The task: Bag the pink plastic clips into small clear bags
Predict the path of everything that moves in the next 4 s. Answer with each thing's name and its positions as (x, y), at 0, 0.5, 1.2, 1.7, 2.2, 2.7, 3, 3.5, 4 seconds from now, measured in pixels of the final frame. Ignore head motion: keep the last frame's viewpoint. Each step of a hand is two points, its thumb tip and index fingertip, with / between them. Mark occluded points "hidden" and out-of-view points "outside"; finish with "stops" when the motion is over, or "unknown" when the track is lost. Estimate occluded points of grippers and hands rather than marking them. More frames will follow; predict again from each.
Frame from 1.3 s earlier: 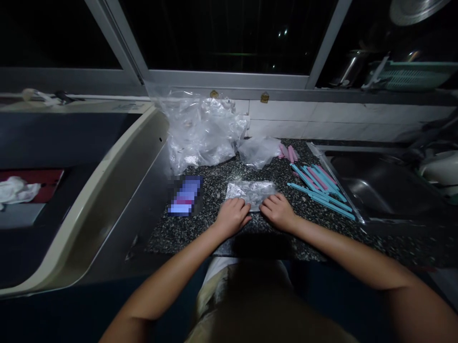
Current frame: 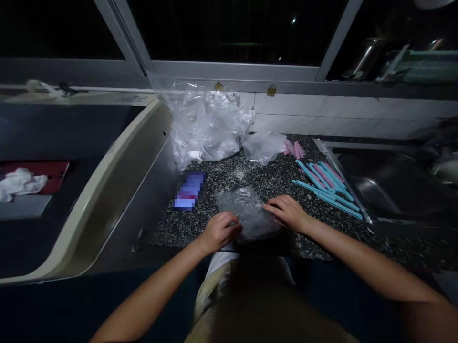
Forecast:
small clear plastic bag: (248, 212) (248, 219) (239, 197) (241, 197) (238, 198) (237, 198) (239, 200) (256, 211) (264, 216)
left hand: (236, 229)/(240, 228) (229, 222)/(231, 221) (219, 202)/(211, 201) (231, 219)/(230, 213) (233, 215)/(232, 213) (228, 223)/(228, 213) (227, 217)/(229, 212) (242, 237)/(248, 220) (249, 221)/(255, 216)
right hand: (272, 212)/(262, 206) (268, 216)/(264, 217) (256, 197)/(258, 191) (256, 213)/(255, 208) (250, 209)/(246, 203) (245, 216)/(243, 212) (248, 211)/(248, 211) (272, 217)/(266, 220) (281, 219)/(275, 219)

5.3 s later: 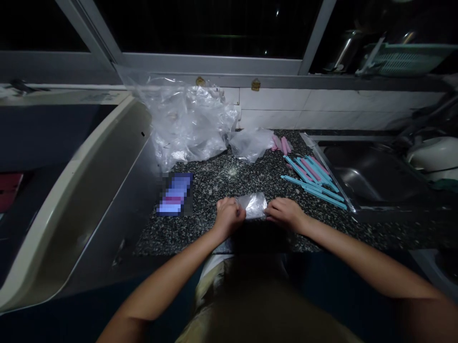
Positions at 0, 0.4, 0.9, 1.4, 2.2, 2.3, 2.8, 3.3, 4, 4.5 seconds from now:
small clear plastic bag: (252, 206) (252, 204) (253, 201) (251, 197) (242, 193) (242, 192) (249, 192) (246, 199) (246, 194) (243, 190)
left hand: (242, 210)/(239, 216) (238, 198)/(235, 188) (255, 217)/(252, 207) (247, 196)/(247, 195) (241, 182)/(239, 184) (243, 186)/(241, 188) (247, 201)/(239, 206) (249, 192)/(246, 194) (244, 195)/(251, 191) (236, 192)/(246, 192)
right hand: (267, 216)/(266, 212) (265, 210)/(269, 212) (264, 206)/(267, 209) (255, 191)/(257, 194) (253, 186)/(256, 190) (254, 185)/(258, 189) (255, 183)/(258, 186) (251, 187)/(253, 189) (253, 189)/(255, 190) (298, 161)/(300, 161)

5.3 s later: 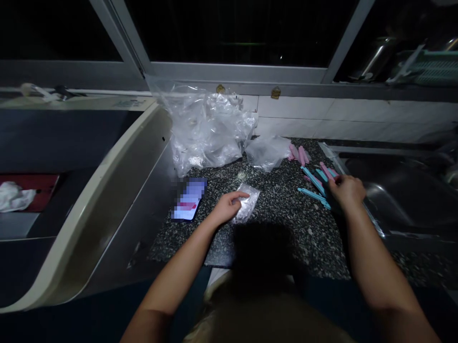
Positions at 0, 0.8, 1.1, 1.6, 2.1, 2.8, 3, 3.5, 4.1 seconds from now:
small clear plastic bag: (245, 203) (249, 208) (250, 209) (245, 209) (244, 209) (244, 211) (244, 211) (244, 213) (219, 199)
long pink plastic clip: (331, 176) (257, 196) (257, 195) (255, 197) (254, 197) (249, 198) (249, 199) (249, 199) (221, 187)
left hand: (238, 204)/(248, 198) (242, 203)/(254, 204) (243, 207)/(247, 208) (244, 191)/(243, 197) (241, 190)/(238, 197) (235, 185)/(239, 200) (238, 188)/(240, 200) (238, 188)/(239, 200) (209, 178)/(211, 191)
right hand: (329, 179)/(332, 181) (260, 201)/(260, 198) (262, 199)/(261, 197) (257, 204)/(258, 195) (260, 202)/(259, 194) (257, 203)/(257, 202) (256, 204)/(256, 203) (255, 205)/(257, 206) (228, 190)/(230, 191)

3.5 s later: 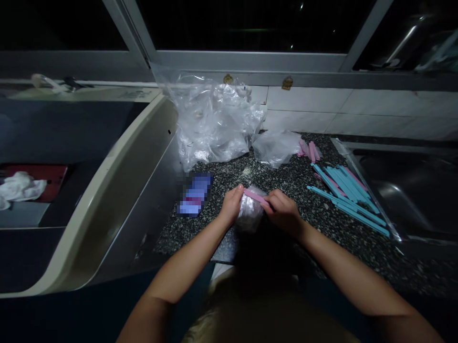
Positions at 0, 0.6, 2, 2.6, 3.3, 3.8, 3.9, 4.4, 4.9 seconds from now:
small clear plastic bag: (250, 210) (224, 194) (232, 197) (234, 198) stops
long pink plastic clip: (255, 196) (228, 182) (234, 184) (237, 184) (239, 183) (237, 183) (237, 183) (239, 184) (242, 187)
left hand: (245, 184)/(245, 196) (215, 173)/(216, 186) (221, 173)/(223, 186) (222, 175)/(226, 186) (220, 174)/(225, 185) (220, 173)/(225, 185) (220, 173)/(225, 185) (222, 174)/(226, 186) (223, 176)/(227, 187)
right hand: (262, 202)/(264, 203) (234, 186)/(236, 186) (242, 188)/(241, 187) (246, 188)/(244, 186) (247, 187)/(246, 185) (250, 189)/(249, 185) (251, 188)/(250, 185) (257, 190)/(255, 186) (263, 191)/(261, 189)

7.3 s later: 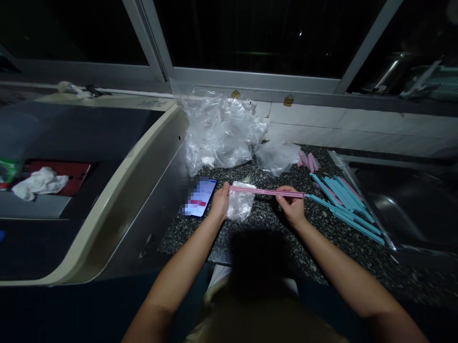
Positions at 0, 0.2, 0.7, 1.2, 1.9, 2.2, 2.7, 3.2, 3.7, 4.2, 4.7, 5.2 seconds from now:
small clear plastic bag: (240, 202) (241, 203) (244, 205) (246, 203) (250, 202) (248, 202) (248, 204) stops
left hand: (229, 180)/(232, 192) (230, 181)/(232, 192) (234, 182)/(235, 194) (243, 192)/(241, 191) (247, 192)/(243, 193) (248, 192)/(245, 192) (247, 192)/(246, 195) stops
right hand: (276, 194)/(277, 192) (275, 195)/(276, 191) (265, 198)/(265, 195) (267, 196)/(267, 196) (268, 195)/(268, 194) (266, 197)/(265, 197) (264, 200)/(263, 200) (266, 204)/(270, 199) (269, 203)/(272, 202) (269, 201)/(269, 200) (267, 201)/(267, 200) (266, 201)/(265, 199)

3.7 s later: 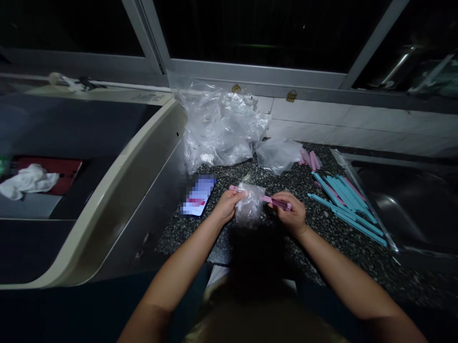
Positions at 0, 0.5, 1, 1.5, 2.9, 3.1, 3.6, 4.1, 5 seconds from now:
small clear plastic bag: (250, 205) (250, 205) (250, 206) (251, 206) (252, 203) (242, 198) (238, 195) (242, 201) (243, 203)
long pink plastic clip: (254, 195) (250, 194) (251, 193) (251, 194) (253, 195) (245, 189) (241, 187) (244, 190) (248, 191)
left hand: (249, 193)/(248, 197) (249, 193)/(248, 197) (249, 195)/(248, 196) (250, 195)/(248, 194) (249, 198)/(247, 195) (238, 192)/(236, 189) (235, 188)/(234, 186) (240, 192)/(240, 189) (240, 187)/(238, 190)
right hand: (269, 203)/(273, 202) (270, 201)/(270, 200) (267, 201)/(267, 200) (266, 201)/(266, 199) (262, 203)/(263, 194) (252, 198)/(254, 191) (247, 196)/(250, 188) (253, 196)/(255, 195) (255, 194)/(257, 194)

